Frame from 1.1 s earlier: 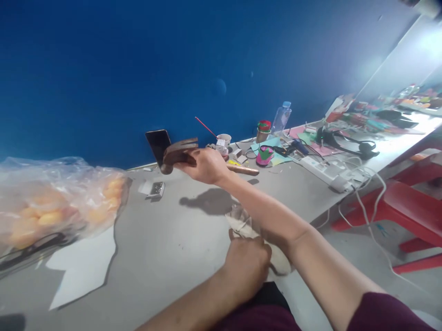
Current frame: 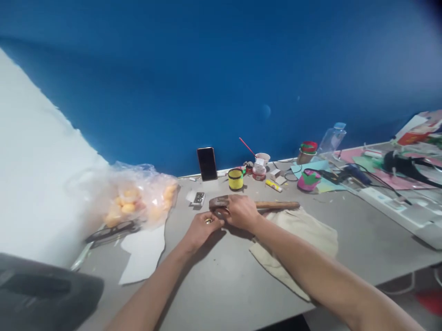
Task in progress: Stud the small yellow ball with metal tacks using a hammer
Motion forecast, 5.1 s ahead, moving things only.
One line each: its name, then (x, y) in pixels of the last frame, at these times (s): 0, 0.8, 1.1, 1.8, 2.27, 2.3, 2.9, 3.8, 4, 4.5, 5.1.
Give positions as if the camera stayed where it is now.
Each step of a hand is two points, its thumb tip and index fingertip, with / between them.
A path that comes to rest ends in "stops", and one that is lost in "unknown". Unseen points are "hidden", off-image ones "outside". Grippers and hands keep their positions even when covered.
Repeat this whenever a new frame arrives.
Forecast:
claw hammer with wooden handle: (245, 205) (242, 198) (239, 203) (231, 195) (220, 189) (220, 191) (236, 192) (245, 202) (245, 205) (247, 198) (246, 206)
small yellow ball studded with tacks: (208, 221) (200, 213) stops
left hand: (224, 221)/(217, 228) (210, 219)/(206, 208) (211, 217)/(209, 207) (212, 219)/(209, 209) (212, 221)/(210, 211) (212, 220)/(210, 211) (213, 221)/(212, 210) (211, 224)/(212, 208) stops
right hand: (219, 209)/(223, 205) (221, 199)/(224, 195) (216, 207)/(218, 202) (206, 196)/(216, 194) (199, 194)/(208, 192) (198, 195)/(207, 194) (209, 198)/(218, 195) (220, 204)/(228, 202) (220, 206)/(226, 204) (222, 200)/(231, 199) (218, 207)/(226, 205)

